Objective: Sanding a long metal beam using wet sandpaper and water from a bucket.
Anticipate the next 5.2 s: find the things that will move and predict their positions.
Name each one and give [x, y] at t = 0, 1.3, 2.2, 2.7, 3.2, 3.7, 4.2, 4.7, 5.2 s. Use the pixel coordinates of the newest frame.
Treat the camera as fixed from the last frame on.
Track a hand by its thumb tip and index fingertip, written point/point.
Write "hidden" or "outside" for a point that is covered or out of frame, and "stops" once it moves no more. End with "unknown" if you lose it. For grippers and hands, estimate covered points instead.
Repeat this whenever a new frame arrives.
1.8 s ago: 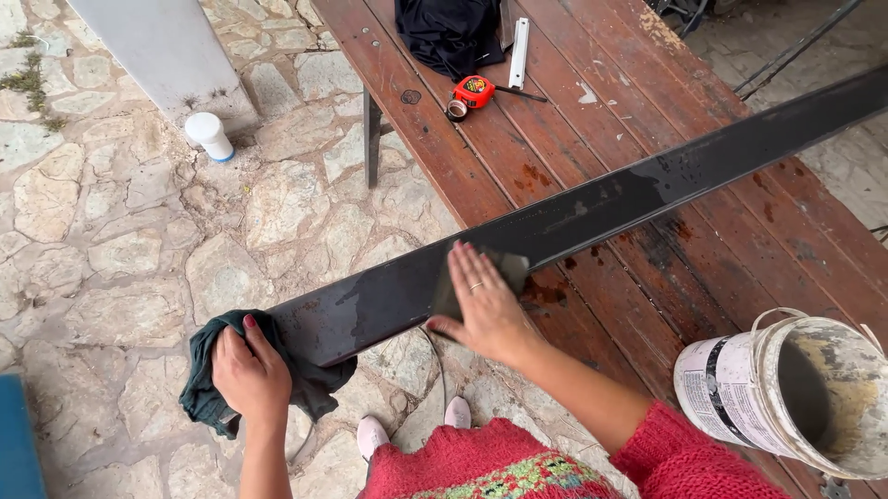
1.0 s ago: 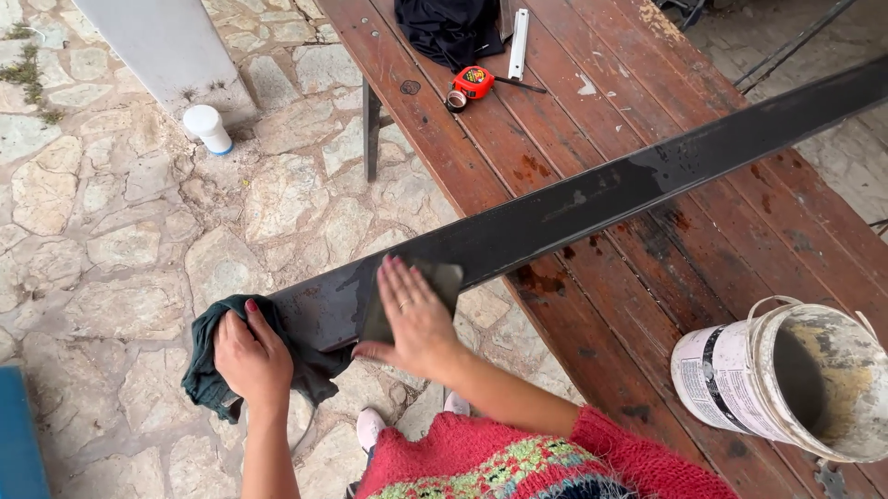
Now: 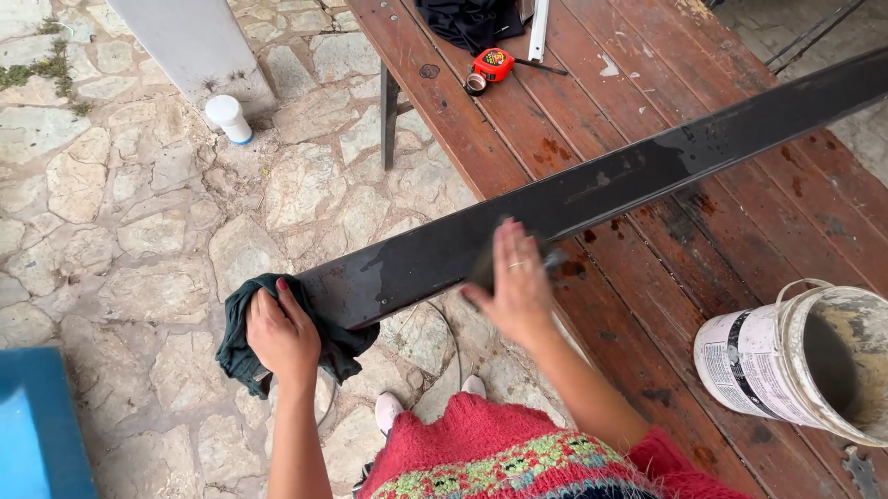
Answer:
dark green sandpaper sheet: [513, 262] [506, 227] [571, 212] [537, 196] [537, 189] [542, 221] [573, 208] [495, 237] hidden
right hand: [449, 299]/[489, 234] [432, 254]/[475, 201] [504, 208]/[557, 177] [471, 180]/[529, 156] [471, 181]/[524, 155] [474, 221]/[524, 183] [508, 204]/[557, 167] [432, 256]/[477, 201] unknown

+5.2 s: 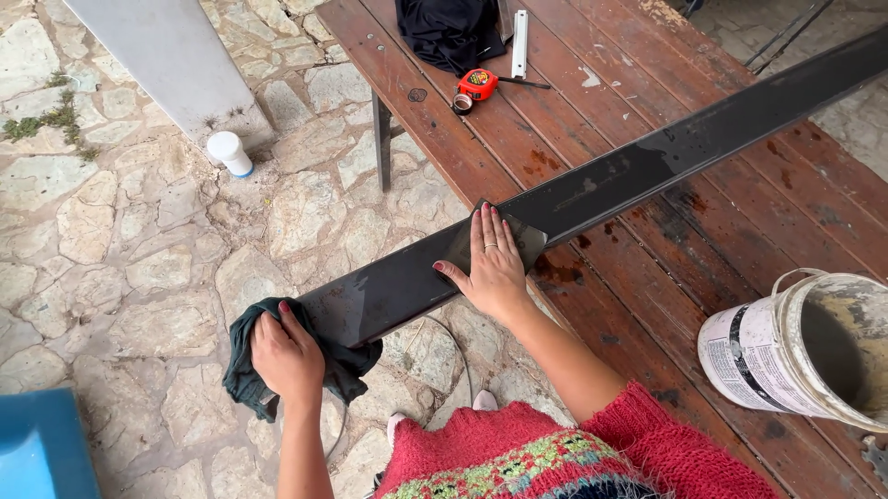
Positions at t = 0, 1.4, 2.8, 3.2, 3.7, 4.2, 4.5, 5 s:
dark green sandpaper sheet: hidden [495, 243] [495, 243] [495, 243] [493, 242] [493, 244] [494, 243] [600, 190]

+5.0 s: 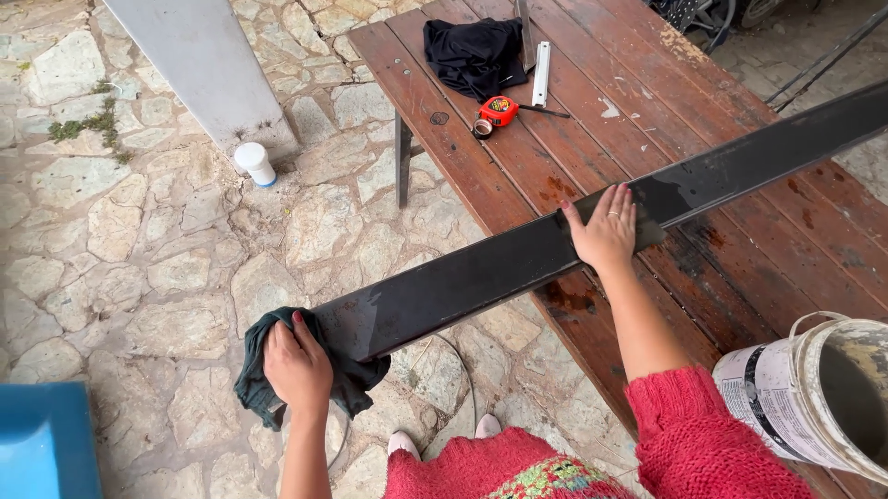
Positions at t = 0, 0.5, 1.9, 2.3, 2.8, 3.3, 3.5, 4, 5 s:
dark green sandpaper sheet: [615, 222] [623, 227] [553, 242] [566, 263] [448, 307] [462, 297] [498, 277] [435, 326] [438, 318]
right hand: [551, 208]/[603, 188] [550, 212]/[603, 194] [496, 241]/[549, 212] [494, 271]/[539, 232] [409, 350]/[430, 275] [412, 347]/[442, 271] [435, 314]/[476, 250] [397, 377]/[421, 293] [397, 371]/[414, 290]

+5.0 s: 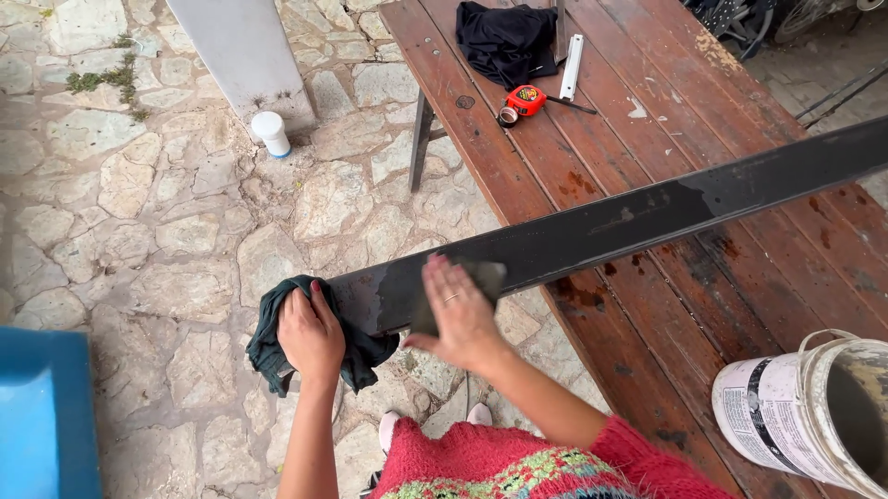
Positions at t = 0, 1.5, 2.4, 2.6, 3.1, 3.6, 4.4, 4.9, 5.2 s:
dark green sandpaper sheet: [455, 297] [542, 249] [588, 238] [500, 273] [568, 244] [600, 239] [469, 267] [428, 306] [528, 259]
right hand: [410, 344]/[433, 267] [475, 268]/[524, 220] [527, 232]/[580, 209] [447, 291]/[488, 239] [508, 254]/[552, 216] [534, 245]/[580, 209] [421, 289]/[463, 231] [390, 345]/[414, 269] [471, 281]/[513, 232]

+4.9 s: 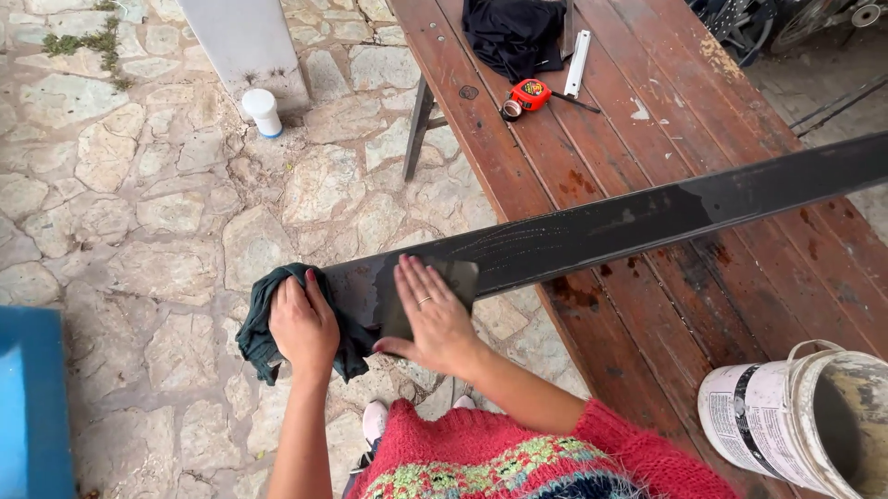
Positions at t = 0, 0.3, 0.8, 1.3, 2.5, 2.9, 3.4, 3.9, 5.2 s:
dark green sandpaper sheet: [426, 298] [530, 255] [441, 274] [401, 298] [546, 275] [565, 268] [556, 253] [500, 257] [494, 246]
right hand: [385, 336]/[414, 259] [470, 274]/[516, 227] [392, 316]/[427, 243] [364, 343]/[383, 262] [484, 290]/[529, 247] [496, 280]/[541, 239] [492, 264]/[538, 223] [443, 283]/[482, 225] [433, 261]/[483, 217]

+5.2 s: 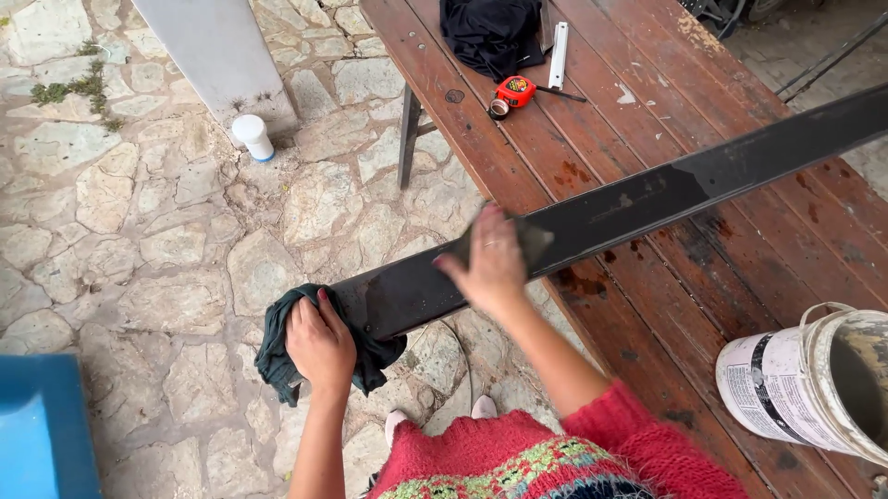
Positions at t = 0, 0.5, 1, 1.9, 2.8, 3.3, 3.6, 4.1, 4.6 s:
dark green sandpaper sheet: [499, 244] [464, 251] [433, 292] [424, 315] [455, 298] [506, 271] [558, 228] [502, 236] [469, 262]
right hand: [441, 266]/[485, 217] [417, 277]/[457, 223] [386, 327]/[417, 254] [387, 359]/[404, 279] [410, 335]/[438, 259] [458, 291]/[491, 234] [501, 236]/[545, 198] [454, 253]/[499, 203] [425, 280]/[462, 223]

